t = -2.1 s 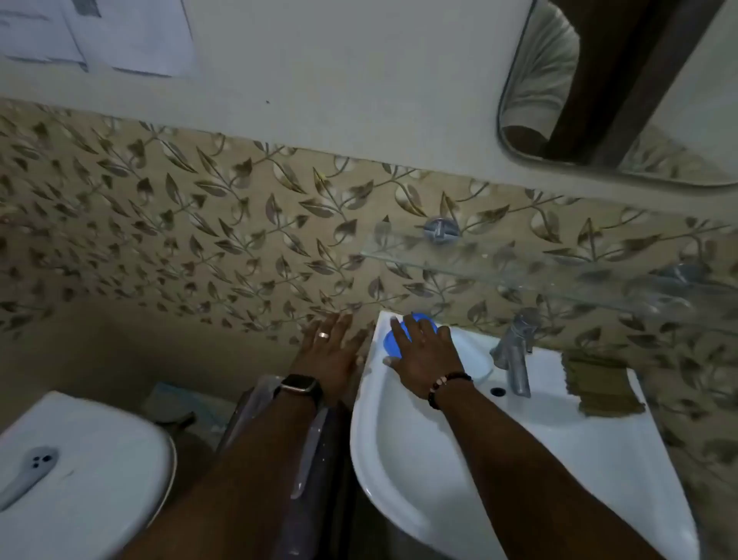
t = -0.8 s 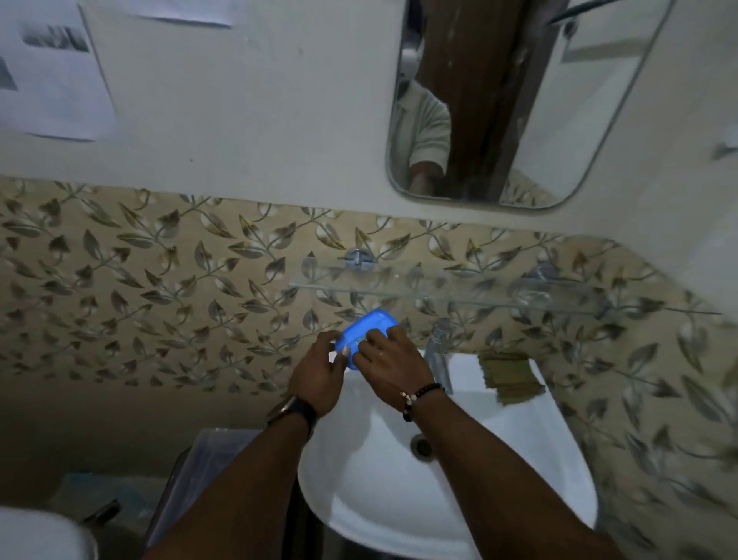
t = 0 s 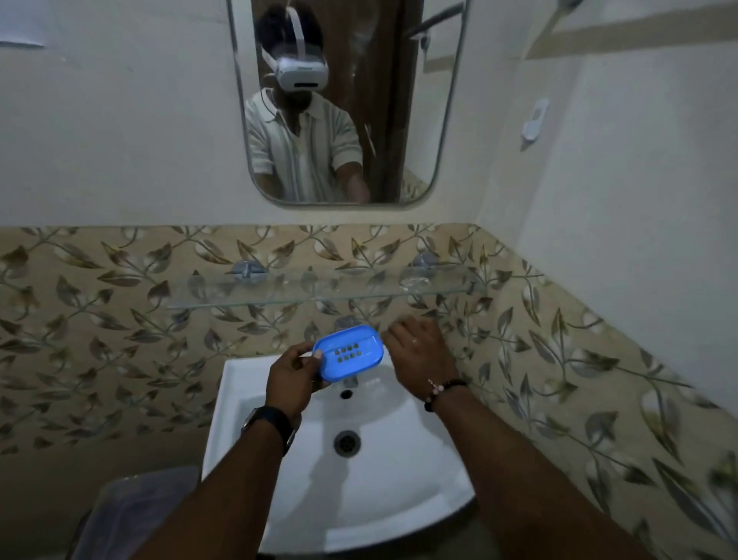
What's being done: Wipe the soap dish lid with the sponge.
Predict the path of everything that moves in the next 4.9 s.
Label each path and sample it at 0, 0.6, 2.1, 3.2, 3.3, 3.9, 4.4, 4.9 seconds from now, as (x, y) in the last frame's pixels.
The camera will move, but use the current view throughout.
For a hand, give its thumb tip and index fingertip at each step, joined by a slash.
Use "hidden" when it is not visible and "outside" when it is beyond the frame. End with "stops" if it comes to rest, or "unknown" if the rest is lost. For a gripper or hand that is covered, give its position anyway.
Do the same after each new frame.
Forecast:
blue soap dish lid: (348, 352) (371, 363) (355, 348) (335, 346) (336, 342) (344, 344) (347, 349) (339, 345)
olive green sponge cloth: (413, 358) (413, 358) (369, 331) (353, 334) (352, 330) (363, 332) (350, 340) (342, 351)
left hand: (319, 356)/(318, 349) (341, 364)/(344, 355) (338, 346)/(345, 340) (308, 342)/(312, 337) (306, 336)/(310, 331) (319, 340)/(322, 335) (327, 343)/(334, 341) (313, 337)/(322, 339)
right hand: (399, 347)/(391, 343) (430, 358)/(421, 343) (379, 346)/(368, 343) (372, 345)/(362, 337) (369, 341)/(365, 335) (379, 344)/(372, 335) (360, 351)/(348, 341) (359, 368)/(348, 351)

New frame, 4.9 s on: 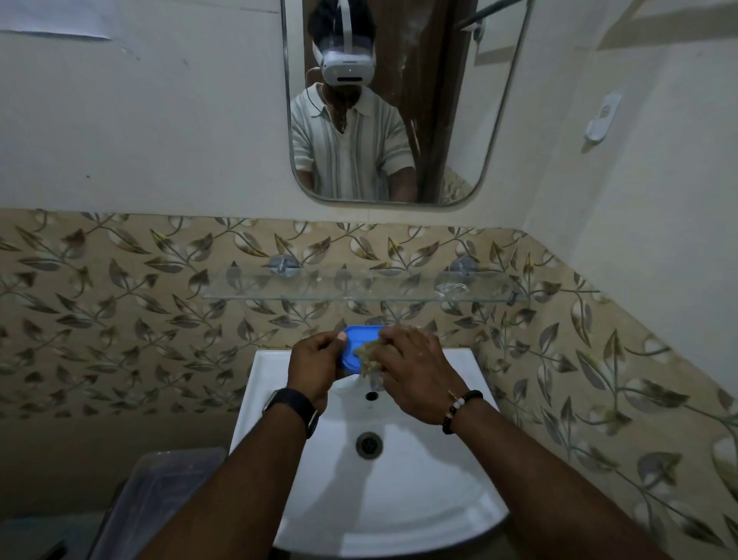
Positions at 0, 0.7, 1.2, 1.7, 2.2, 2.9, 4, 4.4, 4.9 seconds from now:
blue soap dish lid: (369, 348) (381, 358) (393, 350) (398, 330) (392, 347) (399, 342) (382, 329) (400, 308) (409, 346)
olive green sponge cloth: (372, 354) (414, 344) (423, 343) (415, 359) (421, 336) (412, 341) (426, 330) (400, 363) (442, 361)
left hand: (344, 337)/(352, 340) (360, 343)/(360, 358) (367, 333)/(374, 348) (356, 334)/(372, 332) (356, 328)/(381, 334) (375, 335)/(386, 341) (349, 326)/(361, 327) (372, 323)/(382, 324) (382, 372)/(384, 350)
right hand: (389, 374)/(378, 356) (405, 337)/(399, 328) (419, 324)/(409, 307) (430, 334)/(427, 318) (412, 335)/(411, 304) (427, 367)/(419, 329) (439, 354)/(420, 322) (402, 356)/(403, 328) (466, 318)/(423, 333)

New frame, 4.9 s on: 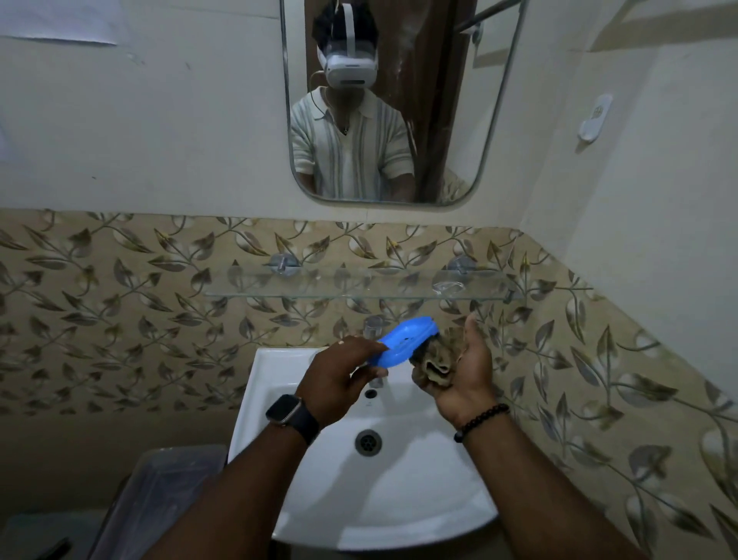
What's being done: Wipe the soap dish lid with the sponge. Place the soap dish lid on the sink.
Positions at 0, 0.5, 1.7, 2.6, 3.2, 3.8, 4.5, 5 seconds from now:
blue soap dish lid: (405, 342) (402, 341) (360, 366) (365, 377) (376, 367) (379, 359) (323, 353) (277, 362)
olive green sponge cloth: (437, 357) (435, 378) (386, 358) (453, 379) (442, 357) (437, 356) (444, 360) (444, 360)
left hand: (378, 367)/(380, 346) (364, 344)/(355, 308) (327, 363)/(329, 350) (329, 372)/(331, 360) (343, 360)/(345, 350) (346, 354)/(349, 342) (285, 358)/(284, 347) (250, 375)/(246, 368)
right hand: (461, 315)/(419, 329) (429, 348)/(426, 352) (391, 362)/(380, 350) (450, 371)/(452, 368) (429, 371)/(436, 353) (444, 352)/(445, 345) (349, 337)/(350, 330) (296, 348)/(299, 343)

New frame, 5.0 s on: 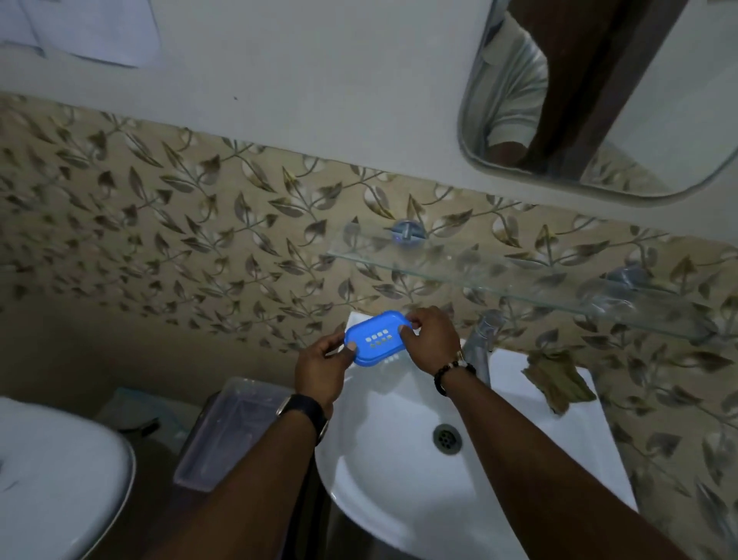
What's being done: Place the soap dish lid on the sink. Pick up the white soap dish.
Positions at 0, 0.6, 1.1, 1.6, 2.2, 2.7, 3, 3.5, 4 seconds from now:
white soap dish: (424, 345) (424, 345) (424, 345) (424, 345) (424, 345) (429, 357) (438, 368) (473, 370) (475, 392)
left hand: (353, 347)/(349, 338) (380, 352)/(351, 332) (382, 364)/(349, 326) (406, 375)/(410, 356) (417, 359)/(409, 345) (416, 364)/(405, 334) (437, 376)/(437, 342) (485, 368)/(492, 347) (447, 380)/(449, 381)
right hand: (403, 329)/(406, 324) (399, 336)/(398, 322) (428, 332)/(425, 316) (430, 380)/(431, 366) (430, 389)/(428, 383) (432, 388)/(425, 396) (439, 402)/(433, 405) (460, 402)/(452, 401) (510, 430)/(501, 421)

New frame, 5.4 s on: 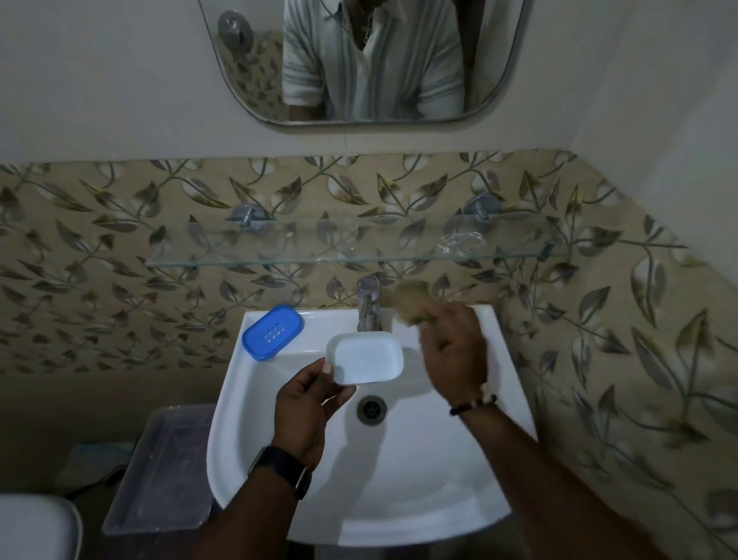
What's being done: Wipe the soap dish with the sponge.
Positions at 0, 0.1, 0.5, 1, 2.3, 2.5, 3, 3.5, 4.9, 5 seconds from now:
white soap dish: (364, 358) (364, 364) (360, 358) (334, 348) (336, 374) (333, 368) (339, 377) (368, 338) (376, 308) (367, 336)
olive green sponge cloth: (412, 303) (355, 344) (356, 342) (334, 352) (350, 353) (327, 375) (361, 370) (395, 355) (368, 302) (388, 318)
left hand: (329, 369)/(337, 362) (340, 367)/(349, 358) (327, 357)/(342, 351) (298, 349)/(316, 349) (300, 365)/(294, 383) (312, 357)/(313, 378) (313, 353)/(321, 377) (303, 358)/(332, 364) (350, 337)/(351, 353) (352, 339)/(354, 365)
right hand: (434, 323)/(426, 308) (377, 362)/(359, 352) (359, 358)/(354, 350) (346, 371)/(323, 352) (353, 367)/(360, 354) (328, 397)/(314, 371) (338, 401)/(334, 369) (418, 329)/(392, 305) (360, 356)/(370, 304) (394, 328)/(399, 282)

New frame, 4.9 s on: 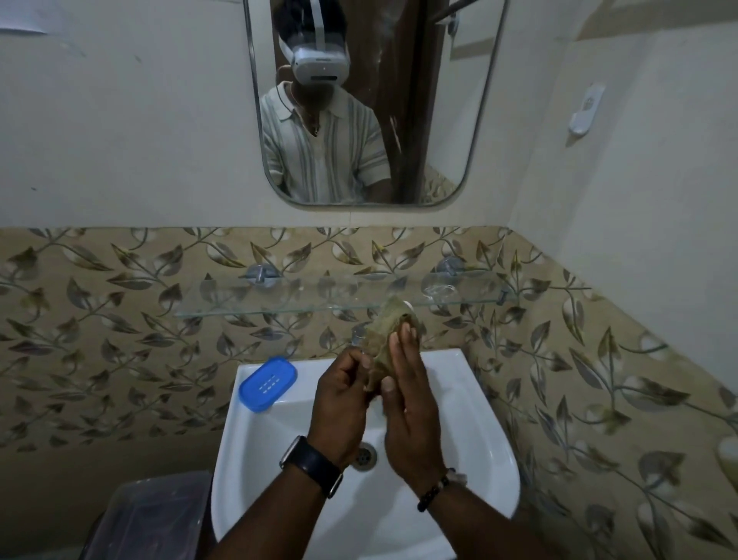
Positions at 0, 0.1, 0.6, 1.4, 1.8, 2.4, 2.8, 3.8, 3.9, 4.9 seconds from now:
white soap dish: (390, 341) (386, 362) (378, 354) (375, 391) (378, 381) (363, 382) (367, 381) (359, 394) (361, 394) (379, 379)
olive green sponge cloth: (390, 333) (403, 346) (410, 368) (388, 377) (392, 383) (417, 406) (403, 430) (433, 387) (438, 381) (444, 359)
left hand: (373, 363)/(377, 375) (379, 362)/(383, 382) (354, 364)/(348, 339) (363, 370)/(381, 384) (346, 376)/(364, 377) (324, 378)/(340, 377) (328, 376)/(341, 372) (330, 396)/(333, 388) (334, 397)/(336, 388) (356, 380)/(354, 375)
right hand: (389, 373)/(395, 332) (411, 351)/(412, 316) (411, 363)/(415, 342) (390, 398)/(367, 385) (402, 393)/(389, 388) (425, 379)/(413, 369) (384, 398)/(389, 396) (445, 382)/(448, 367) (448, 379)/(444, 368) (453, 376)/(445, 351)

